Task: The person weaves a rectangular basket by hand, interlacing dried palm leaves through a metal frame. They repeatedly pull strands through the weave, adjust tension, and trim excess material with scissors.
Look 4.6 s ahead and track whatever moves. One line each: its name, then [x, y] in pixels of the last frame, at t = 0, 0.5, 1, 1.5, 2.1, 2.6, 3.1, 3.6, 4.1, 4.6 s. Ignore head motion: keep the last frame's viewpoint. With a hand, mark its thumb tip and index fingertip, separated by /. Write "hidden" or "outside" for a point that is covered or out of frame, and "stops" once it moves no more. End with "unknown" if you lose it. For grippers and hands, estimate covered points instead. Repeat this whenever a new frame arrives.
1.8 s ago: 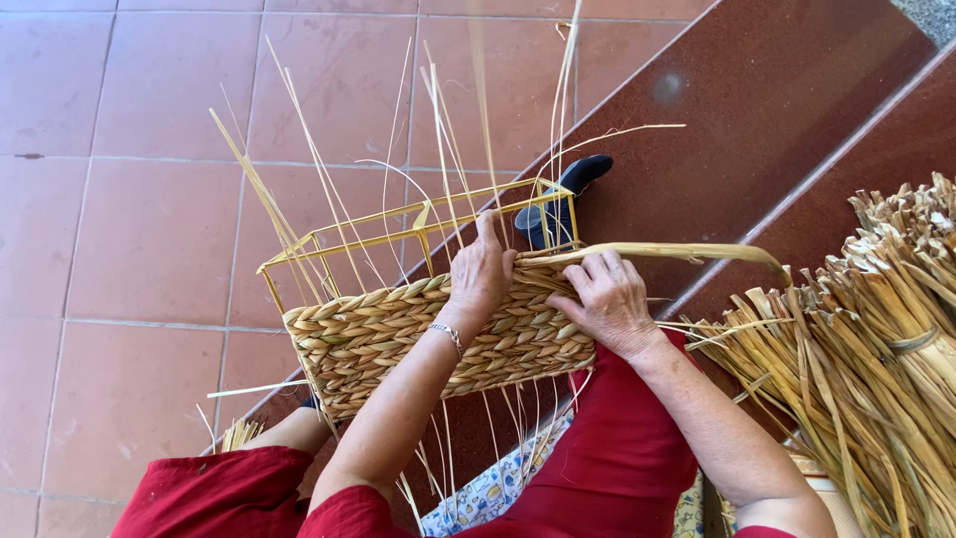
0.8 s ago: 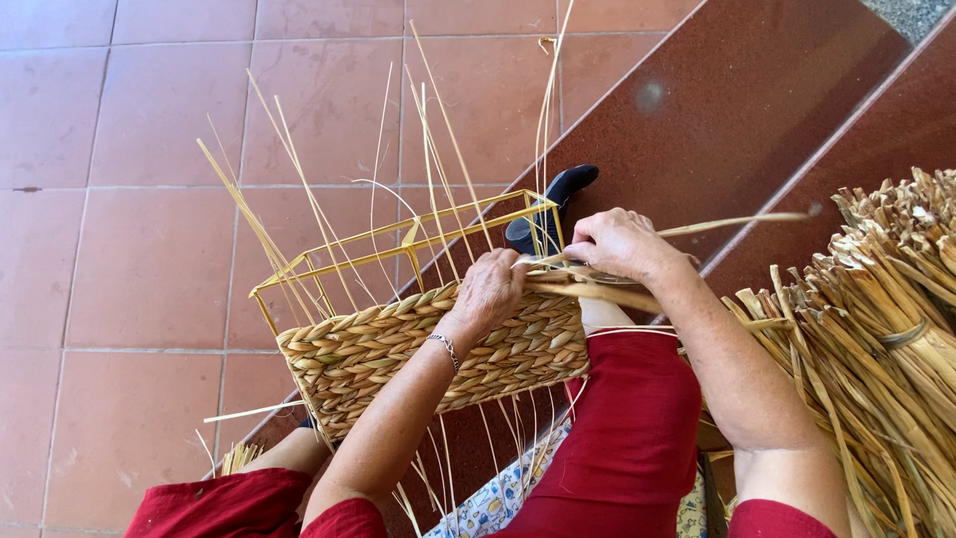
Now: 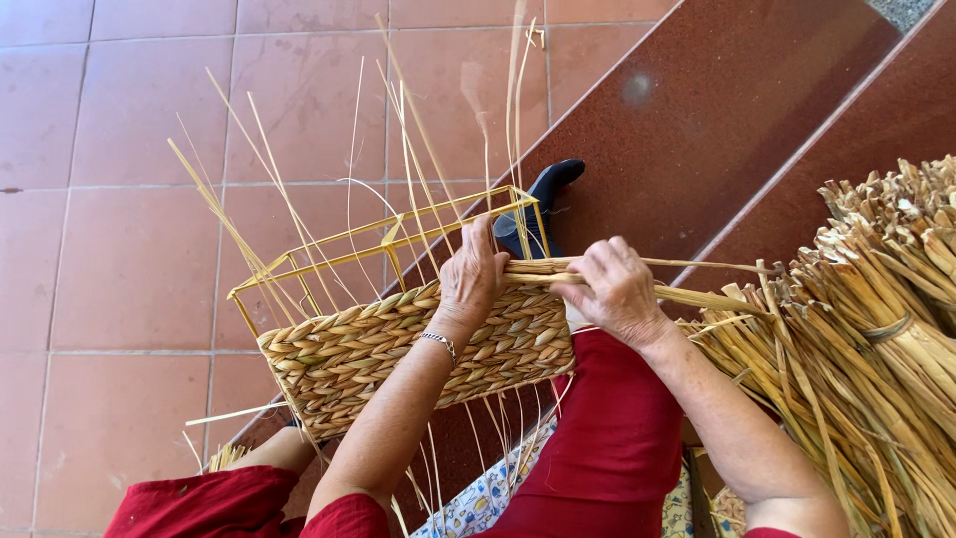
darker dried leaf strand with hooked tip: hidden hidden hidden hidden hidden hidden [545, 166] [527, 151] [521, 232] [520, 217]
long pale dried leaf strand: [687, 297] [704, 250] [687, 210] [665, 220] [647, 224] [717, 226] [655, 239] [576, 285] stops
left hand: [501, 256]/[480, 217] [512, 269]/[530, 257] [533, 255]/[525, 259] [517, 275]/[513, 270] [529, 280]/[528, 258] [526, 274]/[531, 242] [522, 256]/[508, 238] [524, 277]/[524, 244] [538, 271]/[531, 272] [497, 320]/[502, 309]
right hand: [553, 290]/[577, 273] [567, 245]/[580, 243] [569, 243]/[579, 247] [533, 261]/[562, 252] [561, 295]/[559, 273] [595, 263]/[595, 249] [550, 237]/[553, 228] [537, 238]/[525, 234] [541, 244]/[530, 235] [558, 248]/[553, 251]

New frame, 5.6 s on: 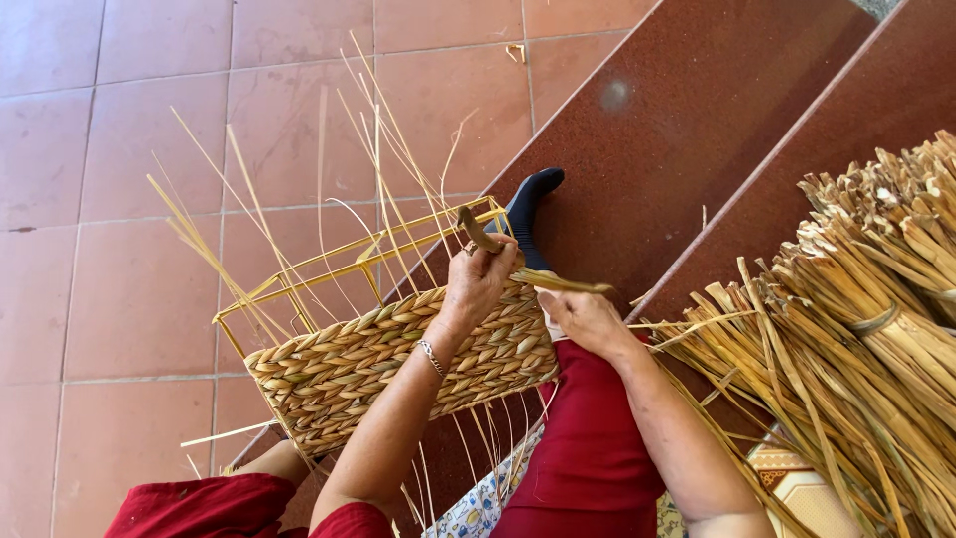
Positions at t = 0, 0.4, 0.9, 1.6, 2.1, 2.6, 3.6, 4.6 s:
woven basket on yellow metal frame: [391, 338] [395, 336] [393, 334] [394, 338] [397, 334] [407, 340] [429, 346] [402, 339]
darker dried leaf strand with hooked tip: [478, 232] [444, 257] [425, 274] [413, 273] [463, 285] [548, 325] [526, 280] [376, 358]
long pale dried leaf strand: [565, 284] [610, 141] [608, 187] [608, 182] [625, 183] [575, 354] [602, 360] [582, 344]
left hand: [512, 248]/[513, 244] [504, 256]/[511, 250] [497, 265]/[504, 256] [489, 263]/[498, 256] [497, 269]/[506, 263] [529, 299]/[542, 280] [540, 310]/[551, 304] [498, 294]/[484, 262]
right hand: [544, 298]/[555, 314] [538, 252]/[529, 229] [529, 272]/[511, 254] [529, 259]/[527, 256] [538, 258]/[535, 265] [530, 242]/[526, 247] [555, 249]/[563, 256] [534, 268]/[526, 252]

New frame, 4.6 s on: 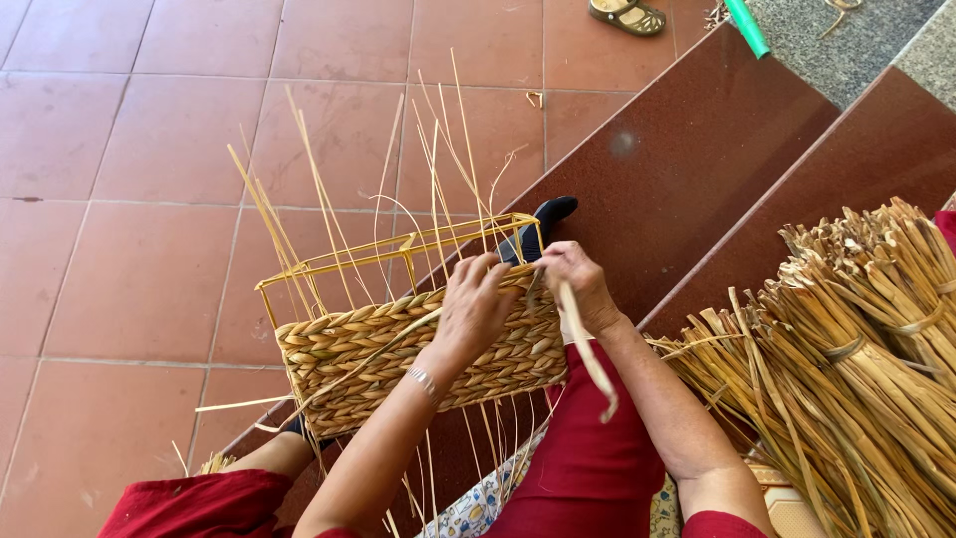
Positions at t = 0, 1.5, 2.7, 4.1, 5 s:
darker dried leaf strand with hooked tip: [391, 342] [424, 280] [441, 245] [382, 292] [381, 315]
long pale dried leaf strand: [584, 347] [488, 348] [481, 297] [487, 335] [409, 334]
left hand: [512, 293]/[503, 262] [481, 295]/[472, 261] [434, 252]/[443, 236] [426, 292]/[420, 284] [463, 305]/[466, 283]
right hand: [543, 275]/[538, 260] [520, 269]/[519, 269] [515, 270]/[509, 259] [499, 249]/[506, 254] [491, 260]/[484, 249]

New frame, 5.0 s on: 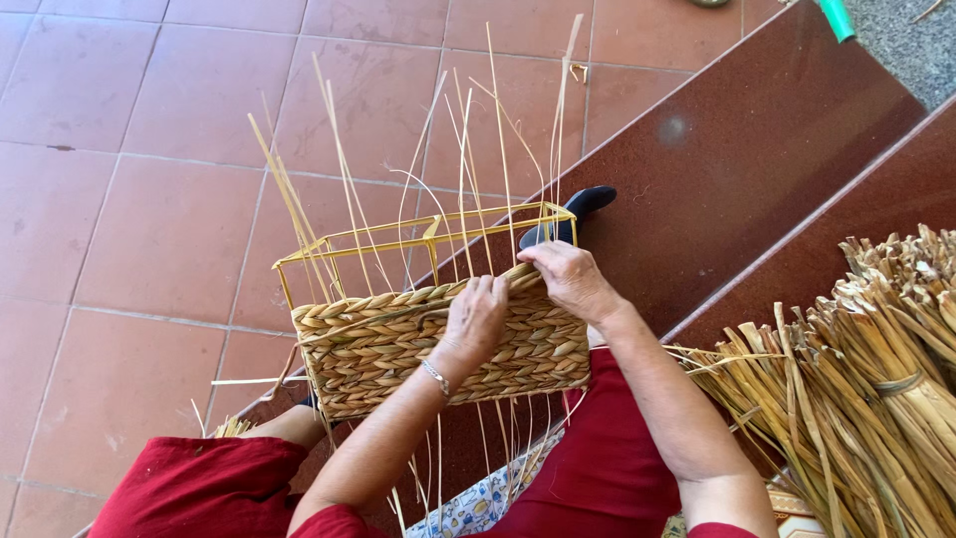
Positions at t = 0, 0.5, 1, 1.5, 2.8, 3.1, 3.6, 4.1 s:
darker dried leaf strand with hooked tip: [411, 309] [497, 248] [465, 257] [494, 278] [485, 323] [494, 331] [492, 320] [490, 309]
long pale dried leaf strand: [438, 332] [393, 328] [413, 361] [405, 353] [395, 258] [396, 269] [448, 313] [394, 350]
left hand: [494, 305]/[500, 282] [506, 280]/[506, 274] [510, 299]/[516, 292] [500, 280]/[499, 269] [459, 278]/[477, 281] [481, 311]/[479, 286] [414, 338]/[419, 333] [470, 333]/[459, 323]
right hand: [529, 263]/[523, 251] [531, 274]/[530, 267] [524, 268]/[526, 252] [512, 262]/[524, 267] [507, 269]/[502, 262] [498, 270]/[495, 273] [495, 257]/[503, 259] [497, 281]/[483, 272]

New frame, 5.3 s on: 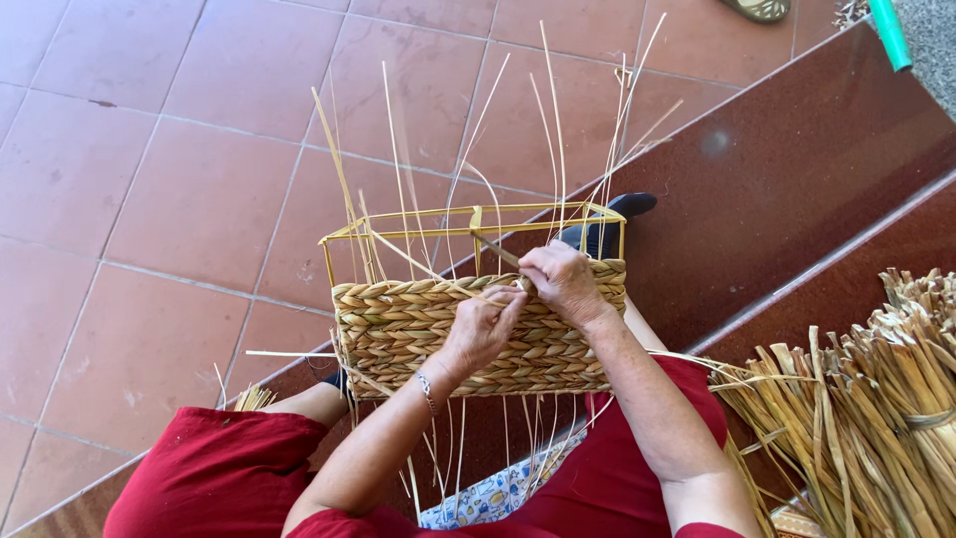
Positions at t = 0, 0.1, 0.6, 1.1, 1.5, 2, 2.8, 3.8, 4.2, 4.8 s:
woven basket on yellow metal frame: [478, 306] [478, 307] [478, 304] [465, 297] [471, 291] [470, 289] [500, 315] stops
long pale dried leaf strand: [426, 269] [481, 347] [490, 335] [521, 337] stops
golden dried leaf strand: hidden hidden hidden hidden hidden hidden [659, 417] [691, 455] [673, 448] [776, 520]
thin brownish dried leaf strand: hidden hidden hidden outside outside outside outside outside [876, 519] outside
left hand: [520, 300]/[524, 293] [502, 292]/[504, 264] [484, 280]/[467, 279] [475, 275]/[469, 271] [480, 270]/[471, 264] [477, 267]/[470, 263] [642, 370]/[657, 389] [620, 352]/[626, 348] [640, 361]/[646, 365] [660, 392]/[664, 384]
right hand: [521, 267]/[523, 263] [521, 275]/[520, 268] [520, 259]/[528, 266] [797, 364]/[797, 367] [762, 379]/[753, 371] [772, 382]/[775, 389] [664, 443]/[663, 427] [752, 398]/[762, 401] [750, 426]/[756, 429] [688, 427]/[698, 417]

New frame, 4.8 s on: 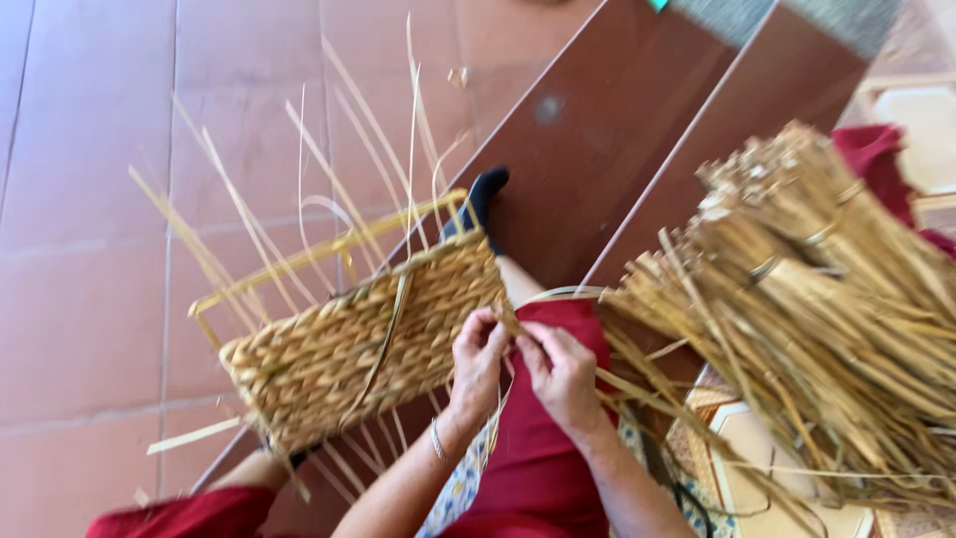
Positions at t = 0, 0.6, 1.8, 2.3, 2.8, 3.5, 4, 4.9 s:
long pale dried leaf strand: [387, 341] [387, 341] [387, 341] [387, 341] [377, 328] [383, 296] [315, 273] [275, 278]
golden dried leaf strand: [612, 381] [646, 400] [141, 463] outside [237, 380] [228, 377] [235, 378] [224, 391]
thin brownish dried leaf strand: [657, 407] [657, 417] [62, 453] outside [224, 342] [217, 334] [210, 343] hidden
left hand: [506, 323]/[508, 316] [592, 401]/[572, 347] outside [140, 341]/[129, 339] [347, 266]/[339, 266] [360, 292]/[357, 270] [269, 287]/[278, 268] [341, 299]/[338, 289]
right hand: [521, 336]/[526, 325] [649, 370]/[645, 358] [444, 455]/[441, 444] [445, 332]/[444, 327] [382, 258]/[386, 251] [375, 247]/[378, 234] [375, 269]/[368, 259] [363, 260]/[361, 262]

